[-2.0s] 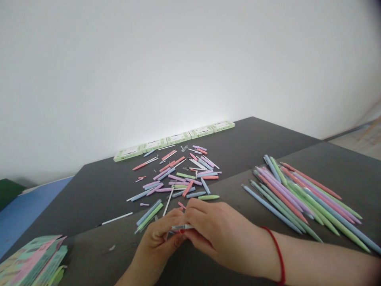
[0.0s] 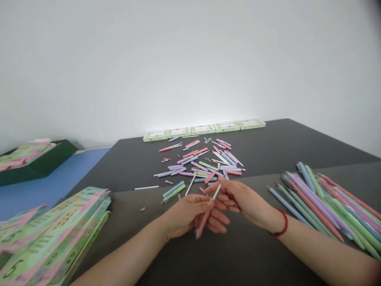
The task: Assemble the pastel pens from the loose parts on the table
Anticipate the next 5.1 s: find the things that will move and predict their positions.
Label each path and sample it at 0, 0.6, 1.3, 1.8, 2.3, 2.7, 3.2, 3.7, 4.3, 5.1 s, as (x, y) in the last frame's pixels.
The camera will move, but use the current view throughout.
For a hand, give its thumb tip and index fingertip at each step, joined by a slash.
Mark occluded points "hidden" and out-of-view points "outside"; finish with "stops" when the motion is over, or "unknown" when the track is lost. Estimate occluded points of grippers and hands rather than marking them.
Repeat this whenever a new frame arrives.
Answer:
coral pen barrel: (204, 220) (197, 208) (199, 209) (201, 211) (200, 210) (202, 211) (202, 213) (204, 217) (202, 229) hidden
white ink refill: (216, 193) (217, 189) (217, 196) (216, 202) (216, 209) (236, 215) (227, 207) (217, 195) (215, 196) (210, 192)
small pink pen plunger: hidden hidden hidden (208, 205) (203, 206) (218, 212) hidden hidden hidden hidden
left hand: (217, 203)/(226, 211) (210, 198)/(212, 208) (201, 212)/(207, 219) (202, 215)/(206, 221) (198, 215)/(205, 213) (202, 214)/(208, 220) (202, 217)/(209, 220) (218, 212)/(216, 221) (216, 206)/(213, 214) (192, 199)/(192, 202)
right hand: (215, 180)/(205, 193) (227, 171)/(211, 180) (201, 188)/(201, 189) (209, 207)/(212, 211) (209, 215)/(205, 212) (224, 194)/(215, 211) (224, 209)/(218, 214) (215, 182)/(214, 198) (213, 181)/(216, 197) (216, 179)/(210, 190)

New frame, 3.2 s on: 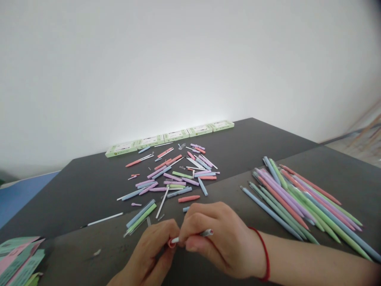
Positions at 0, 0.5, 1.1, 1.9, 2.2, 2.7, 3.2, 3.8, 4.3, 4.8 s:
coral pen barrel: (171, 243) (174, 248) (173, 265) hidden hidden (163, 208) (168, 203) (168, 212) (165, 205) (164, 206)
white ink refill: (192, 237) (187, 214) (187, 215) (183, 210) (183, 211) (198, 194) (198, 191) (200, 197) (204, 205) (201, 196)
left hand: (171, 248)/(179, 251) (190, 236)/(190, 248) (188, 229)/(184, 241) (162, 224)/(164, 227) (152, 220)/(155, 226) (165, 212)/(165, 213) (176, 205)/(170, 210) (175, 212)/(173, 217) (181, 207)/(174, 211) (179, 207)/(172, 212)
right hand: (185, 244)/(182, 249) (184, 199)/(185, 218) (183, 197)/(190, 215) (188, 194)/(184, 207) (186, 195)/(183, 210) (197, 180)/(198, 194) (186, 196)/(184, 195) (186, 203)/(186, 209) (184, 199)/(187, 205) (185, 201)/(190, 213)

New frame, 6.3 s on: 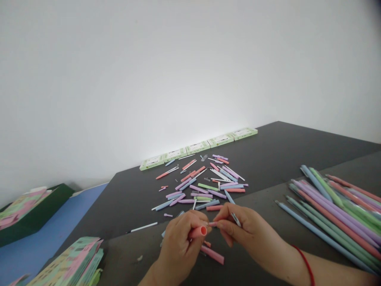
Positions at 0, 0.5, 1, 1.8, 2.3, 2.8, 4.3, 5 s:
coral pen barrel: (198, 232) (195, 229) (196, 230) (200, 243) (202, 229) (196, 215) hidden hidden
white ink refill: (236, 219) (240, 219) (248, 234) (249, 231) (237, 216) (244, 203) (233, 225) (232, 237)
small pink pen plunger: (213, 224) (214, 223) (221, 227) (220, 229) (215, 220) (224, 204) hidden (207, 235)
left hand: (205, 227)/(207, 236) (207, 224)/(209, 230) (209, 229)/(209, 233) (210, 237)/(213, 240) (209, 226)/(211, 231) (207, 221)/(205, 214) (214, 232)/(217, 226) (205, 242)/(205, 215)
right hand: (214, 221)/(218, 232) (215, 225)/(216, 230) (220, 236)/(219, 233) (217, 229)/(220, 239) (215, 218)/(218, 227) (220, 206)/(223, 211) (219, 225)/(218, 229) (207, 230)/(212, 236)

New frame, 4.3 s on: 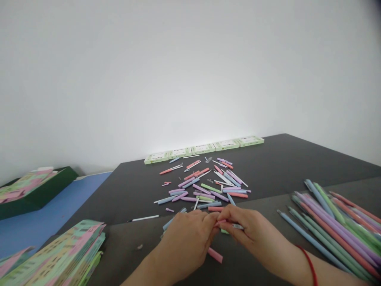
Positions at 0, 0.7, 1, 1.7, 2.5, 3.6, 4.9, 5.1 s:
coral pen barrel: hidden hidden (197, 213) (210, 222) (219, 223) hidden hidden hidden
white ink refill: (236, 226) (234, 238) (241, 205) (236, 231) (263, 208) (236, 222) (209, 225) (210, 227)
small pink pen plunger: hidden (209, 233) (217, 208) (221, 219) hidden hidden hidden hidden
coral pen tip section: (217, 209) (217, 209) (217, 209) (217, 209) (217, 209) hidden (241, 217) (244, 216)
left hand: (217, 230)/(219, 225) (205, 239)/(207, 214) (203, 223)/(202, 219) (216, 225)/(215, 231) (225, 224)/(228, 236) (232, 235)/(235, 248) (196, 231)/(197, 243) (196, 233)/(197, 244)
right hand: (222, 224)/(220, 228) (209, 228)/(213, 234) (223, 206)/(225, 211) (222, 222)/(212, 222) (259, 182)/(250, 213) (226, 204)/(210, 214) (239, 219)/(236, 221) (240, 217)/(236, 220)

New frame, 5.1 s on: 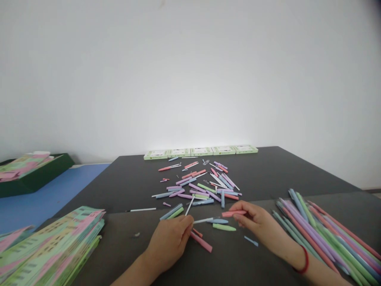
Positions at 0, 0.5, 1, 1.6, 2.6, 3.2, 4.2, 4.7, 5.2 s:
coral pen barrel: hidden hidden hidden hidden hidden (180, 272) (192, 232) (190, 227) (181, 217)
white ink refill: (203, 221) (205, 226) (204, 239) (207, 243) (208, 252) (210, 256) (216, 237) (215, 232) (215, 233)
coral pen tip section: (234, 214) (229, 221) (220, 237) (222, 245) (220, 252) (217, 256) hidden hidden hidden
left hand: (191, 226)/(191, 236) (193, 229)/(194, 237) (204, 242)/(203, 245) (204, 246)/(202, 251) (207, 257)/(208, 258) (211, 261)/(204, 259) (197, 229)/(204, 232) (199, 225)/(198, 226) (187, 211)/(192, 209)
right hand: (231, 214)/(227, 217) (227, 221)/(225, 226) (216, 236)/(216, 244) (217, 246)/(221, 253) (216, 251)/(222, 259) (217, 260)/(216, 261) (221, 239)/(222, 250) (223, 237)/(225, 246) (226, 234)/(225, 241)

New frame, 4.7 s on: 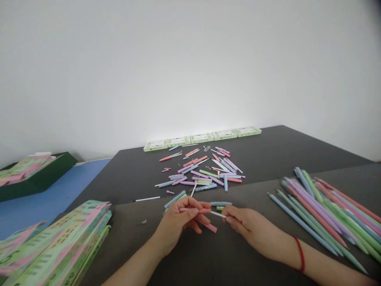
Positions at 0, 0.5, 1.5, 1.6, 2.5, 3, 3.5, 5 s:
coral pen barrel: (194, 211) (185, 203) (192, 195) stops
pink pen barrel: (209, 226) (209, 226) (202, 215) (203, 214) (210, 265) (208, 257) (212, 257) (209, 258)
pink pen tip section: hidden hidden (214, 152) (216, 158) (236, 246) (237, 248) (235, 255) (236, 259)
left hand: (202, 209)/(201, 211) (189, 198)/(194, 195) (197, 219)/(202, 222) (197, 219)/(202, 220) (201, 259)/(208, 258) (204, 256)/(209, 257) (209, 255)/(212, 259) (212, 259)/(219, 256)
right hand: (227, 218)/(229, 227) (230, 216)/(229, 222) (207, 155)/(207, 154) unknown

